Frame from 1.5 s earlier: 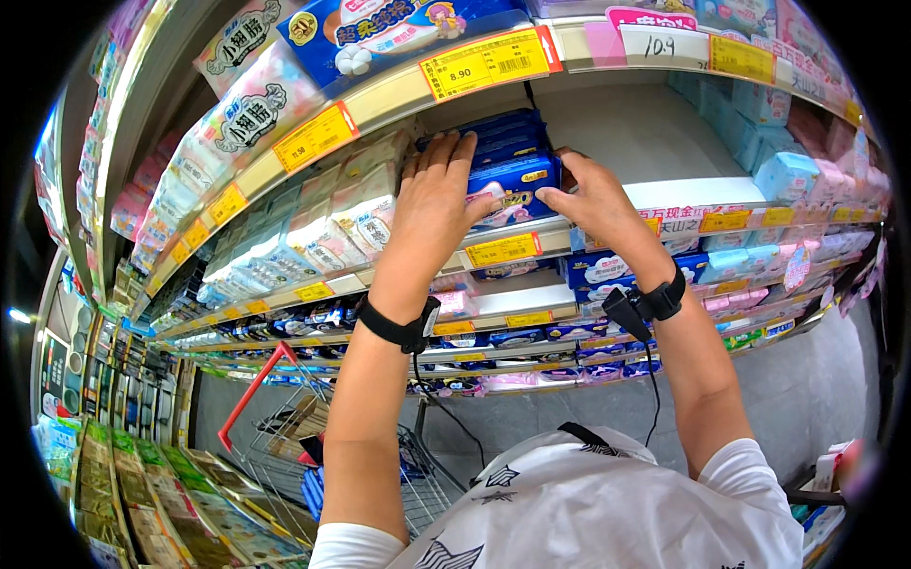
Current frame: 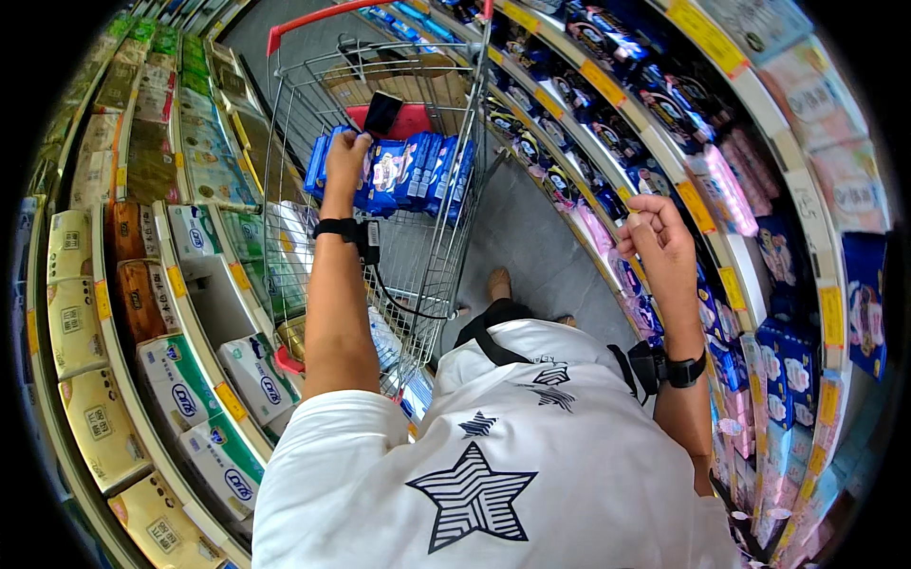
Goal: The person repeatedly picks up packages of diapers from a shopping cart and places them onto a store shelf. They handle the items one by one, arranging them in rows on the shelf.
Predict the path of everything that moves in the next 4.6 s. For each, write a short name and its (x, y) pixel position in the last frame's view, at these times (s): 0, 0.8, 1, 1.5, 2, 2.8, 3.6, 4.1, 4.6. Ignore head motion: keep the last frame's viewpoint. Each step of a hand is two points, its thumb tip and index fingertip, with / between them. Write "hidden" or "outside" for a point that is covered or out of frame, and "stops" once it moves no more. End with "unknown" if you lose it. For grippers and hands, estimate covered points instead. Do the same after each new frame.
blue diaper pack: (416, 168) (410, 156) (393, 156) (469, 80) (728, 295) (759, 337) stops
left hand: (367, 135)/(356, 136) (415, 184)/(399, 176) (388, 167)/(378, 165) (410, 111)/(414, 70) (674, 215)/(688, 217) (744, 256)/(720, 279) (737, 245)/(716, 263) (739, 244)/(726, 259) (744, 245)/(719, 274)
right hand: (634, 222)/(628, 204) (576, 219)/(575, 202) (578, 218)/(577, 205) (626, 224)/(624, 206) (750, 309)/(804, 269) (771, 361)/(763, 335) (777, 359)/(764, 336) (786, 357)/(770, 328) (787, 354)/(770, 330)

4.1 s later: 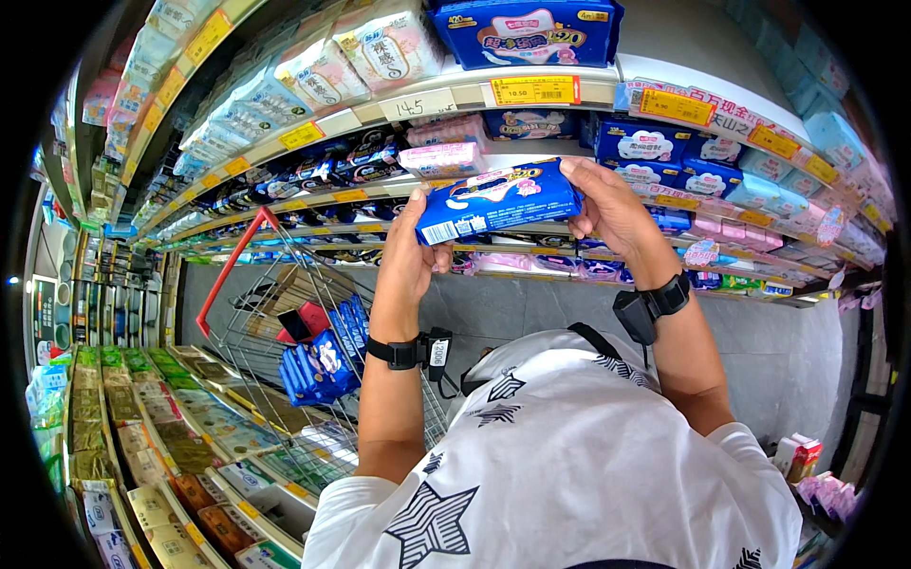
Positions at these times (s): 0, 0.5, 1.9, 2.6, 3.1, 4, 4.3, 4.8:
blue diaper pack: (530, 34) (530, 34) (530, 34) (530, 34) (542, 5) (547, 9) (556, 11) outside
blue diaper pack: (498, 202) (498, 199) (508, 166) (566, 44) (538, 37) (548, 37) (569, 59) (536, 28)
left hand: (414, 191)/(445, 199) (414, 188)/(445, 214) (443, 182)/(430, 146) outside outside outside (591, 30)/outside (529, 20)/outside
right hand: (567, 162)/(550, 169) (567, 160)/(549, 170) (578, 181)/(581, 141) (614, 65)/(611, 38) (595, 47)/(604, 29) (594, 52)/(618, 28) (610, 75)/(623, 44) (593, 17)/(613, 18)

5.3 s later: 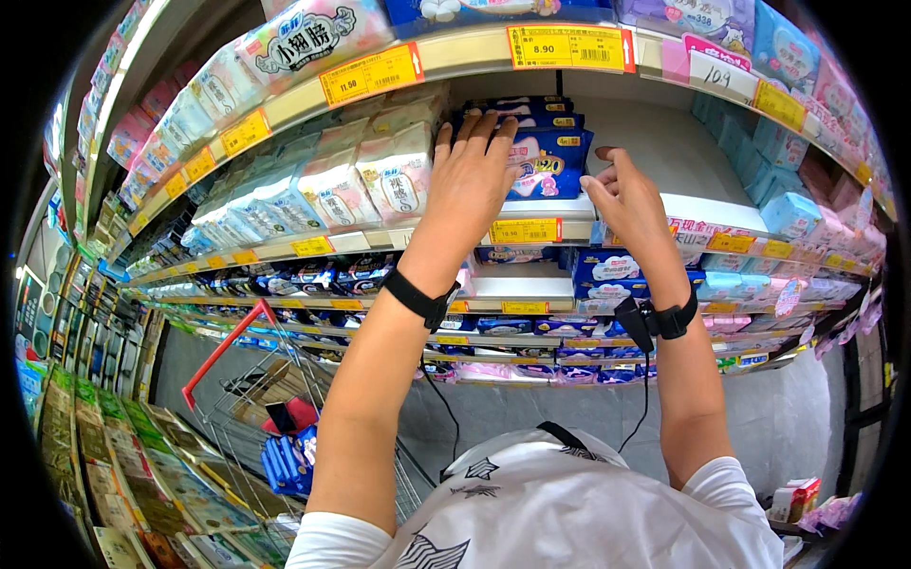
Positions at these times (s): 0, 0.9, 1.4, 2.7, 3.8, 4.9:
blue diaper pack: (311, 453) (311, 453) (311, 453) (314, 449) (283, 389) (424, 334)
left hand: (517, 167)/(512, 124) (336, 378)/(314, 356) (259, 420)/(257, 417) (324, 462)/(338, 464) (280, 421)/(285, 403) (380, 352)/(372, 312)
right hand: (589, 180)/(600, 160) (534, 168)/(535, 145) (374, 369)/(371, 364) (373, 409)/(373, 407) (368, 366)/(370, 360) (486, 320)/(483, 294)

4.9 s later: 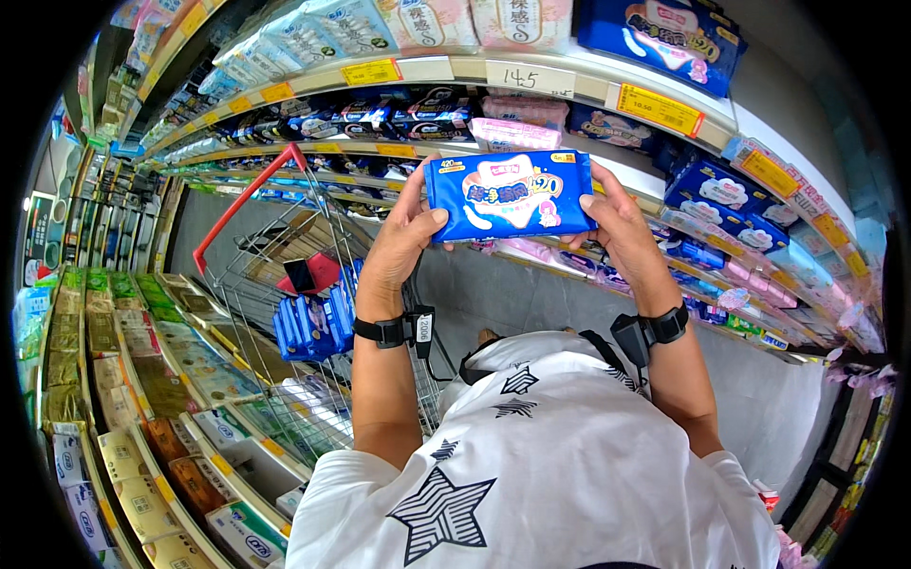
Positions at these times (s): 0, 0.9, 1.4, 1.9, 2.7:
blue diaper pack: (510, 195) (532, 203) (544, 213) (555, 218) (511, 197)
left hand: (447, 208)/(435, 159) (501, 214)/(451, 155) (521, 225)/(463, 170) (541, 229)/(478, 172) (456, 190)/(434, 155)
right hand: (583, 197)/(577, 165) (600, 217)/(590, 185) (614, 224)/(597, 204) (622, 227)/(606, 205) (582, 211)/(575, 188)

